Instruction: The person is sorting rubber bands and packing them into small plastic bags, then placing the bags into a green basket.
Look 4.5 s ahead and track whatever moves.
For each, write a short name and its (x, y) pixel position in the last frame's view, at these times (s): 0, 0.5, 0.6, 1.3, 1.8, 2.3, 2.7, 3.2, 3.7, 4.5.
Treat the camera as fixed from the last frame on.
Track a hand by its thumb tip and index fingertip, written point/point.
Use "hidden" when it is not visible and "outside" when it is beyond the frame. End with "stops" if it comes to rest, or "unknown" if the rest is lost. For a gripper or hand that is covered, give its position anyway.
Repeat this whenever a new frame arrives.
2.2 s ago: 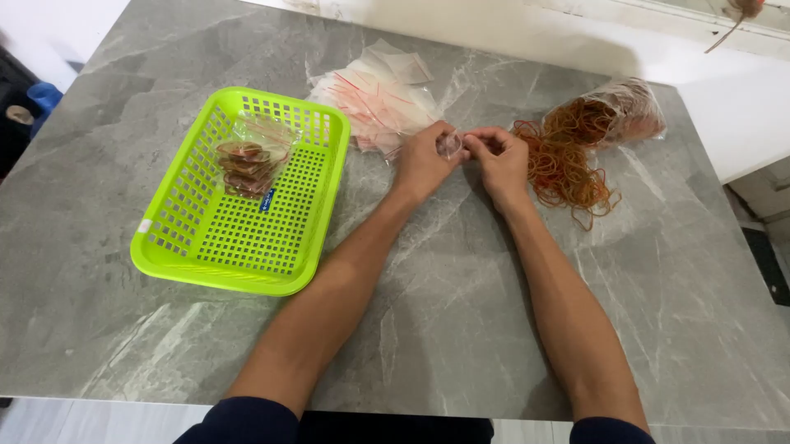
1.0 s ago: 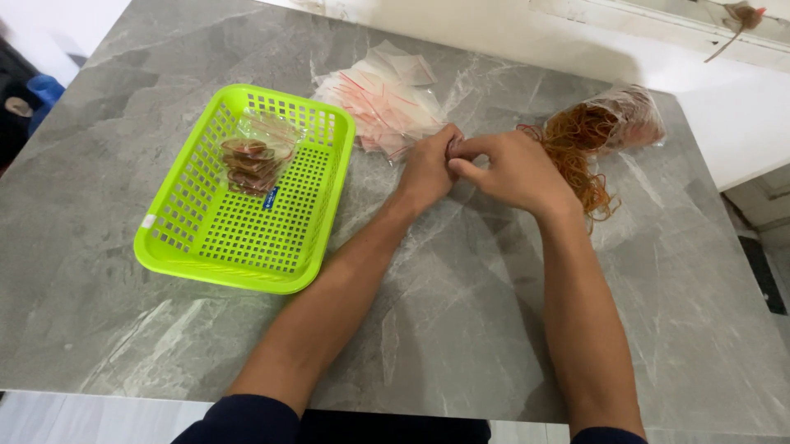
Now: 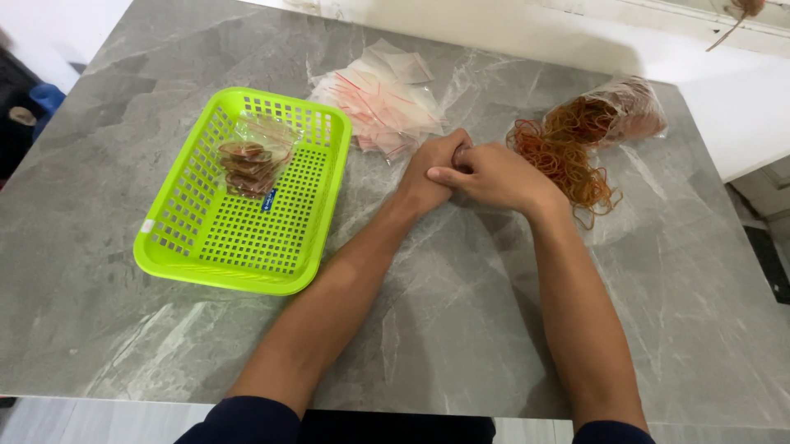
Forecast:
small clear zip bag: (460, 158) (458, 152) (463, 150) (480, 151) (485, 147) (482, 152) (473, 162) (470, 168) (471, 159) (460, 143)
left hand: (471, 167)/(465, 159) (481, 170)/(469, 152) (487, 169)/(470, 149) (481, 150)/(470, 146) (476, 159)/(474, 137) (474, 155)/(474, 131) (480, 149)/(481, 144) (479, 150)/(485, 148) (475, 141)/(480, 143) (474, 154)/(466, 124)
right hand: (433, 174)/(457, 188) (461, 157)/(452, 157) (471, 145)/(464, 148) (504, 150)/(498, 139) (501, 132)/(502, 129) (493, 147)/(493, 145) (488, 150)/(490, 146) (481, 164)/(478, 173) (491, 144)/(486, 141) (533, 122)/(526, 110)

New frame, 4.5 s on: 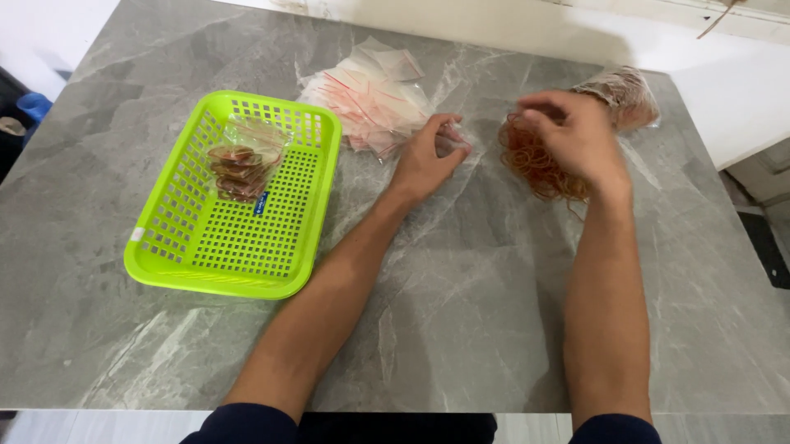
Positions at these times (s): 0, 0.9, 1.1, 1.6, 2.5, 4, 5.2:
small clear zip bag: (452, 138) (450, 137) (450, 137) (461, 143) (465, 150) (460, 148) (455, 127)
brown rubber band: hidden (579, 116) (561, 114) (484, 124) hidden hidden hidden
left hand: (467, 149)/(457, 119) (458, 145)/(462, 113) (458, 145)/(463, 115) (467, 152)/(468, 121) (471, 157)/(477, 124) (479, 166)/(470, 137) (444, 121)/(442, 127)
right hand: (525, 115)/(516, 103) (574, 106)/(592, 111) (565, 112)/(584, 110) (497, 130)/(499, 117) (473, 146)/(469, 157) (468, 154)/(475, 155) (450, 118)/(438, 138)

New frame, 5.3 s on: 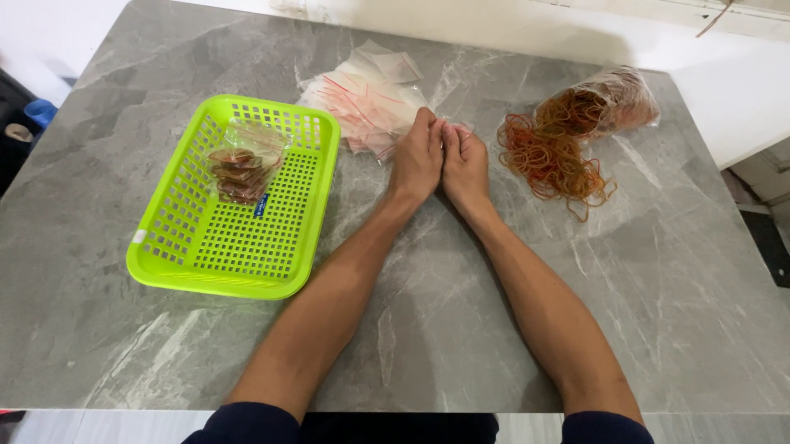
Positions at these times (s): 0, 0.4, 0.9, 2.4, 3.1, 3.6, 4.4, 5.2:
small clear zip bag: (452, 128) (443, 137) (444, 140) (453, 144) (450, 150) stops
left hand: (440, 122)/(440, 127) (429, 117)/(432, 125) (430, 114)/(433, 122) (452, 132)/(446, 132) (435, 120)/(437, 126) (442, 125)/(440, 126) stops
right hand: (448, 117)/(435, 140) (434, 128)/(434, 145) (448, 121)/(444, 153) (454, 124)/(451, 131) (450, 122)/(448, 127) (446, 126)/(445, 131) (449, 126)/(453, 131) (450, 129)/(453, 139)

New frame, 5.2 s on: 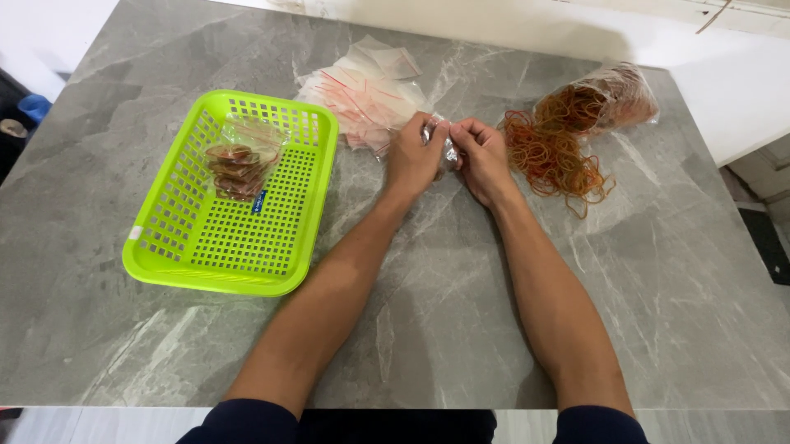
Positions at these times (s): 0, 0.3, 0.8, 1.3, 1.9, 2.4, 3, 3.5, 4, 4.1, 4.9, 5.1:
small clear zip bag: (448, 148) (444, 146) (446, 144) (446, 143) (447, 143) (445, 141) (444, 132) (451, 127) (445, 121) (444, 122) (453, 113) (452, 113)
left hand: (446, 123)/(440, 130) (438, 121)/(438, 127) (439, 120)/(440, 127) (431, 117)/(440, 130) (440, 120)/(442, 127) (432, 116)/(436, 123) (433, 122)/(432, 131) (433, 120)/(432, 123) (421, 115)/(423, 120) (431, 117)/(428, 119) (439, 139)/(434, 119) (441, 137)/(431, 119)
right hand: (450, 126)/(453, 135) (450, 126)/(451, 136) (443, 128)/(446, 137) (440, 127)/(445, 142) (448, 121)/(450, 148) (438, 130)/(440, 157) (440, 130)/(439, 141) (449, 127)/(449, 134) (441, 139)/(449, 132) (445, 134)/(454, 127) (445, 144)/(452, 133) (442, 139)/(450, 129)

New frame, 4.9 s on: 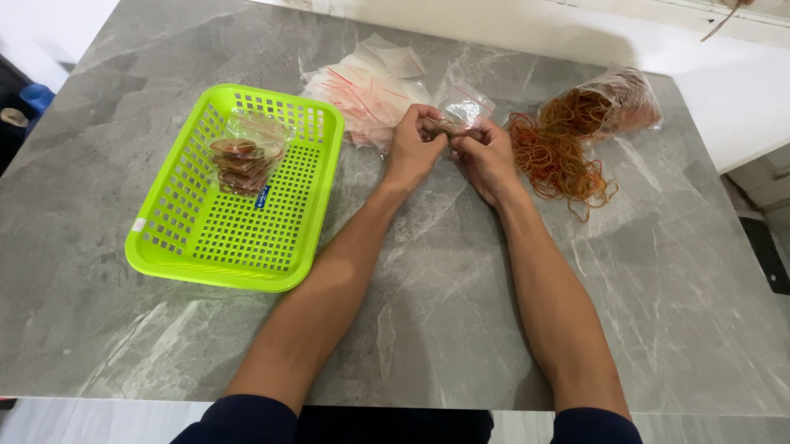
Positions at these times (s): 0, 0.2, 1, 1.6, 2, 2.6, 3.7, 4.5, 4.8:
small clear zip bag: (459, 112) (458, 112) (455, 126) (454, 131) (456, 134) stops
left hand: (445, 138)/(440, 118) (446, 136)/(437, 117) (447, 124)/(443, 120) (451, 126)/(447, 125) (450, 132)/(446, 128) (450, 141)/(438, 126) (459, 134)/(454, 129) (455, 123)/(454, 119) (455, 122)/(454, 117)
right hand: (450, 144)/(457, 132) (447, 138)/(456, 129) (453, 129)/(460, 130) (463, 122)/(462, 136) (467, 117)/(462, 137) (463, 120)/(458, 133) (450, 125)/(460, 130) (459, 141)/(455, 140) (460, 142)/(456, 139)

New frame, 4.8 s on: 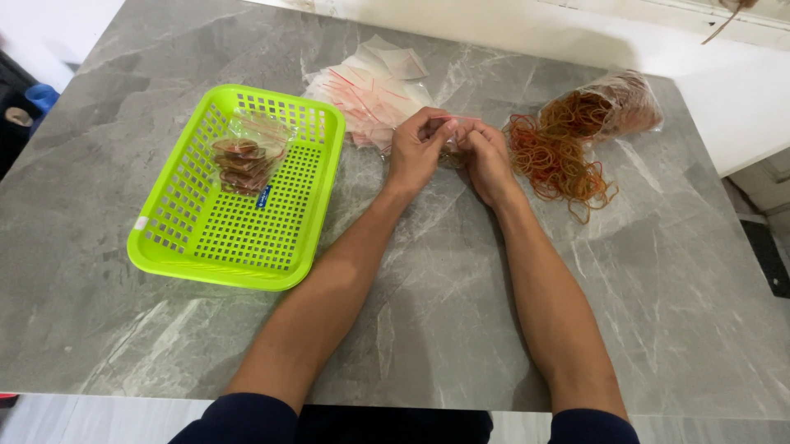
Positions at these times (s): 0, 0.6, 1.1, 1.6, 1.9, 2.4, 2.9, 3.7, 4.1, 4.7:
small clear zip bag: (456, 141) (452, 140) (441, 129) (450, 136) (463, 121) (254, 139) (232, 148) (249, 143) stops
left hand: (456, 122)/(455, 117) (452, 122)/(451, 118) (436, 109)/(435, 107) (448, 115)/(445, 113) (450, 116)/(454, 121) (464, 141)/(460, 144) (464, 147)/(465, 151) (477, 192)/(445, 195) (466, 194)/(444, 198) (463, 192)/(444, 196)
right hand: (461, 142)/(457, 139) (461, 143)/(460, 139) (459, 152)/(460, 143) (455, 133)/(456, 133) (471, 117)/(477, 117) (246, 107)/(247, 110) (220, 130)/(226, 138) (429, 101)/(431, 94) (403, 109)/(408, 76) (400, 117)/(405, 110)

